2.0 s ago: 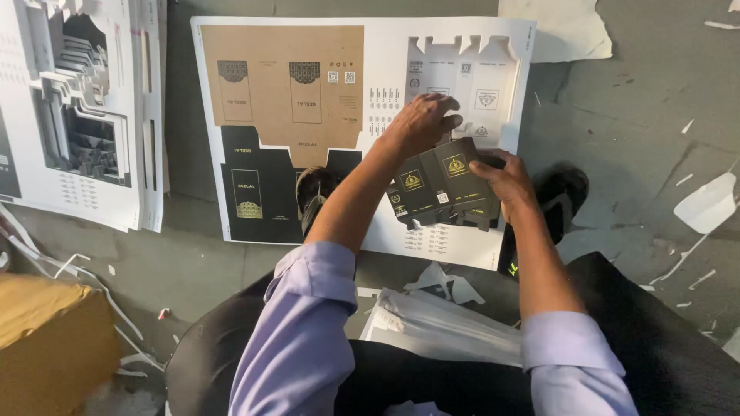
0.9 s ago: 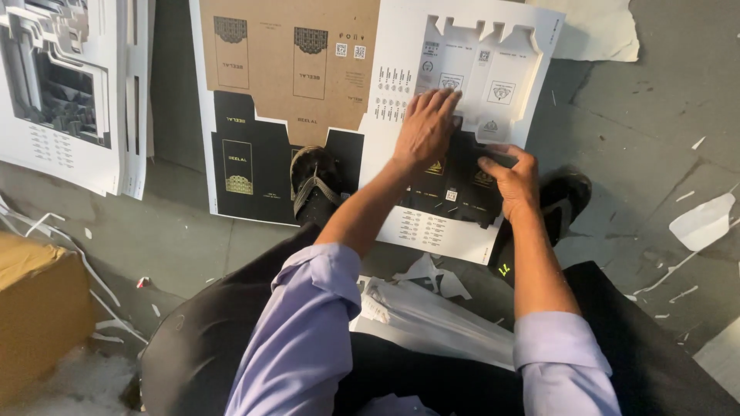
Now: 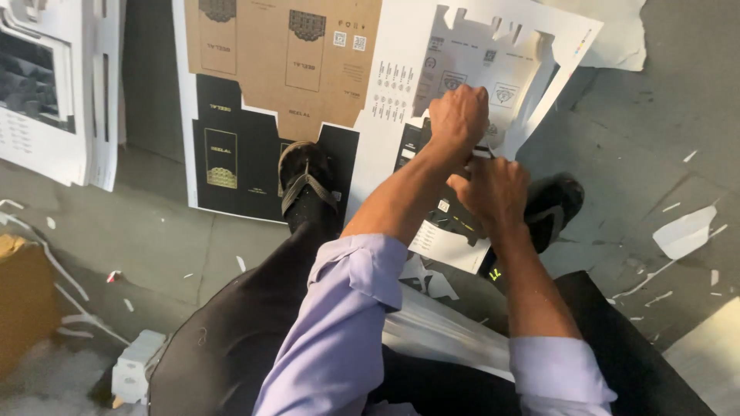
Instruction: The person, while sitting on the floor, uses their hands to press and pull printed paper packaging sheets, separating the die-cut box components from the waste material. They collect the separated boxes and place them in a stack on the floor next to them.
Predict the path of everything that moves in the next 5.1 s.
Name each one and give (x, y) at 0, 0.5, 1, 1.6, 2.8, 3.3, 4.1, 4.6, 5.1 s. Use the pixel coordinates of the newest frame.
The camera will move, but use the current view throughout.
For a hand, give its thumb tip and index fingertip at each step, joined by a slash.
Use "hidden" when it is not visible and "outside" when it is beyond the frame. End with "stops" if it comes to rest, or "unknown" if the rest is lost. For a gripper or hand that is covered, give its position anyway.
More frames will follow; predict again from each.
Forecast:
bunch of black die-cut box blanks: (445, 191) (453, 189) (454, 190) (461, 176) (431, 183) (434, 183) (444, 182) (430, 184) (434, 185)
left hand: (476, 113)/(476, 109) (486, 141)/(492, 131) (475, 151)/(484, 136) (471, 108)/(472, 106) (416, 135)/(410, 81) (418, 135)/(409, 76) (427, 118)/(415, 70) (427, 98)/(434, 43) (444, 80)/(439, 37)
right hand: (448, 179)/(465, 171) (454, 182)/(481, 162) (450, 180)/(474, 165) (444, 196)/(469, 203) (417, 150)/(430, 134) (421, 145)/(441, 133) (429, 140)/(441, 139) (414, 150)/(426, 135) (420, 150)/(429, 128)

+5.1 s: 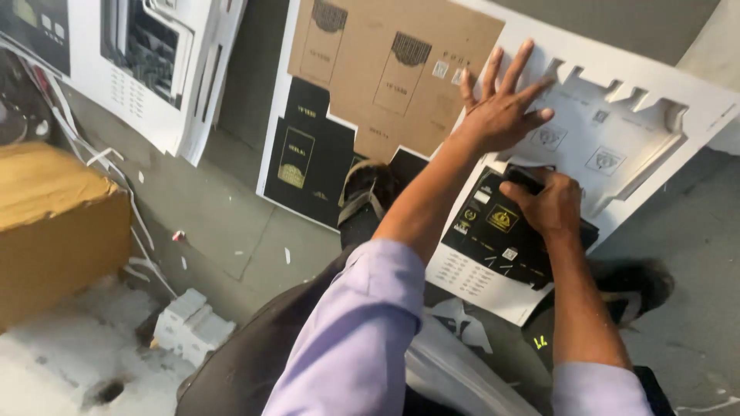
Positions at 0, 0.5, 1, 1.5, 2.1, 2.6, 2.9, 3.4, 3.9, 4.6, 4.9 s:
bunch of black die-cut box blanks: (509, 225) (507, 217) (511, 212) (520, 215) (544, 239) (525, 227) (541, 222) (534, 220) (560, 218) stops
left hand: (548, 118)/(554, 71) (530, 159)/(521, 155) (526, 153)/(527, 143) (530, 138)/(533, 137) (618, 256)/(612, 218) (559, 279)/(583, 269) (571, 297)/(599, 281) (548, 286)/(545, 280) (549, 283)/(541, 282) (564, 278)/(556, 275) (555, 279)/(546, 277)
right hand: (503, 186)/(518, 165) (503, 183)/(515, 167) (498, 173)/(520, 165) (509, 169)/(518, 174) (647, 242)/(605, 238) (590, 304)/(593, 294) (541, 281)/(541, 278) (517, 267)/(581, 272) (553, 267)/(613, 272) (549, 273)/(611, 265) (547, 265)/(560, 256)

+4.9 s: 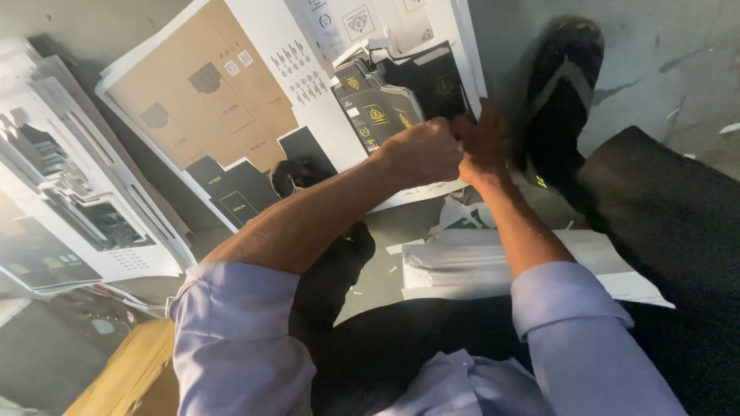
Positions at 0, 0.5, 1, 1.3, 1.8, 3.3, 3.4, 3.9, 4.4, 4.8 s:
bunch of black die-cut box blanks: (382, 116) (392, 98) (375, 132) (361, 147) (390, 123) (385, 183) (391, 176) (500, 97) (315, 197) (337, 189)
left hand: (429, 163)/(419, 169) (437, 153)/(420, 154) (405, 188)/(390, 193) (374, 198)/(360, 198) (440, 166)/(431, 168) (331, 112)/(266, 84) (334, 114)/(271, 84) (277, 127)/(247, 97) (295, 227)/(282, 220) (298, 222)/(288, 220)
right hand: (451, 147)/(452, 132) (440, 166)/(460, 138) (425, 165)/(457, 145) (426, 171)/(462, 147) (467, 85)/(432, 105) (347, 189)/(364, 178) (365, 212)/(384, 212) (460, 158)/(504, 140) (288, 226)/(286, 220) (323, 210)/(321, 208)

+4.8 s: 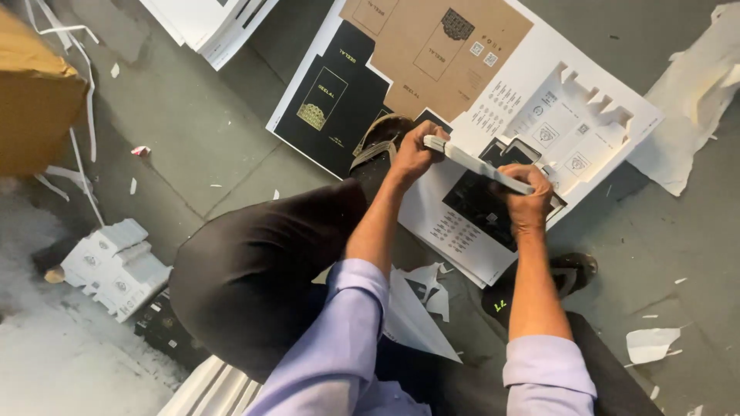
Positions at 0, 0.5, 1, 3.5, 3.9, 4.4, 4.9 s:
bunch of black die-cut box blanks: (480, 168) (482, 174) (493, 125) (223, 288) (232, 311) stops
stack of printed packaging sheets: (462, 125) (462, 125) (462, 125) (462, 125) (462, 125) (559, 73) (546, 64)
left hand: (446, 150)/(446, 141) (444, 162)/(447, 147) (437, 143)/(427, 120) (202, 328)/(186, 331) (203, 286)/(191, 291) outside outside
right hand: (498, 174)/(506, 173) (484, 185)/(496, 175) (534, 148)/(546, 126) (509, 148)/(511, 139) (652, 230)/(658, 225) (654, 201)/(671, 209) (666, 203)/(686, 198)

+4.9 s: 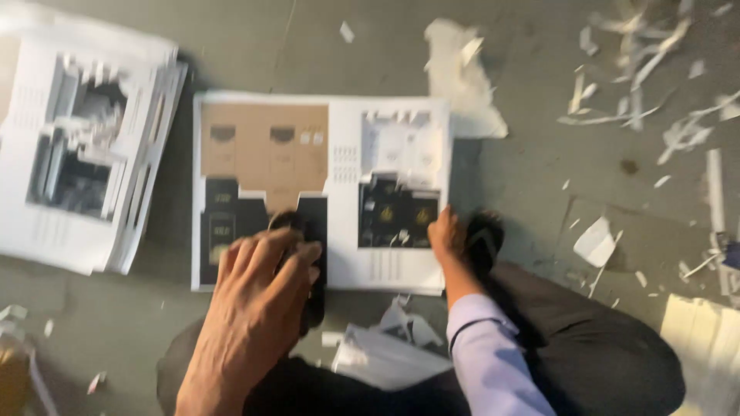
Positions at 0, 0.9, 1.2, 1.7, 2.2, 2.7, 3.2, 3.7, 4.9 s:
stack of printed packaging sheets: (326, 191) (330, 237) (324, 242) (292, 221) (316, 240) (153, 209) outside (14, 175) outside
stack of printed packaging sheets: hidden hidden (98, 307) (98, 307) (98, 307) (98, 307) (98, 307) (98, 307) (399, 219)
left hand: (312, 282)/(315, 250) (298, 317)/(289, 298) (296, 375)/(273, 360) (263, 329)/(271, 322) (253, 324)/(226, 326) outside outside (204, 376)/(196, 382) (346, 225)/(349, 211)
right hand: (438, 224)/(446, 214) (407, 227)/(413, 224) (353, 244)/(359, 244) (355, 266)/(362, 255) (369, 270)/(376, 245) (250, 279)/(254, 261) (74, 205)/(87, 206) (111, 218)/(120, 211) (416, 192)/(420, 176)

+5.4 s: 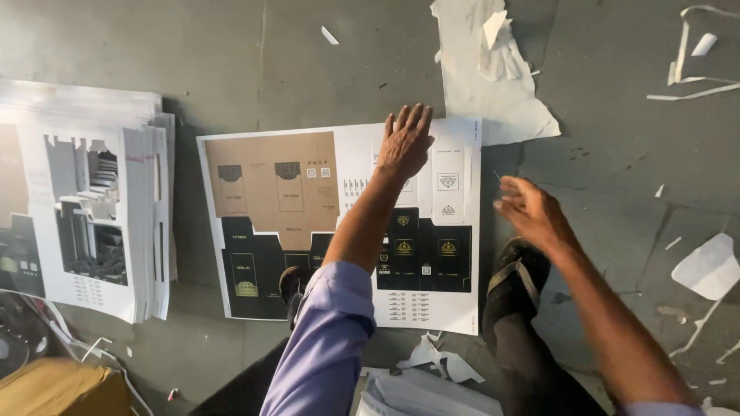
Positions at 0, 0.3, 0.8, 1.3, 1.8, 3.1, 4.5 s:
stack of printed packaging sheets: (345, 225) (410, 160) (440, 113) (428, 136) (433, 160) (441, 161) (397, 122)
bunch of white die-cut box blanks: (425, 176) (425, 176) (425, 190) (415, 214) (407, 232) (427, 225) (421, 189)
left hand: (430, 143)/(429, 111) (443, 122)/(430, 105) (449, 121)/(432, 135) (445, 140)/(425, 156) (436, 165)/(420, 173) (452, 232)/(441, 234) (413, 147)/(404, 120)
right hand: (495, 209)/(505, 185) (478, 176)/(498, 151) (476, 178)/(460, 173) (473, 198)/(462, 201) (445, 225)/(423, 219) (463, 175)/(473, 186) (444, 194)/(444, 189)

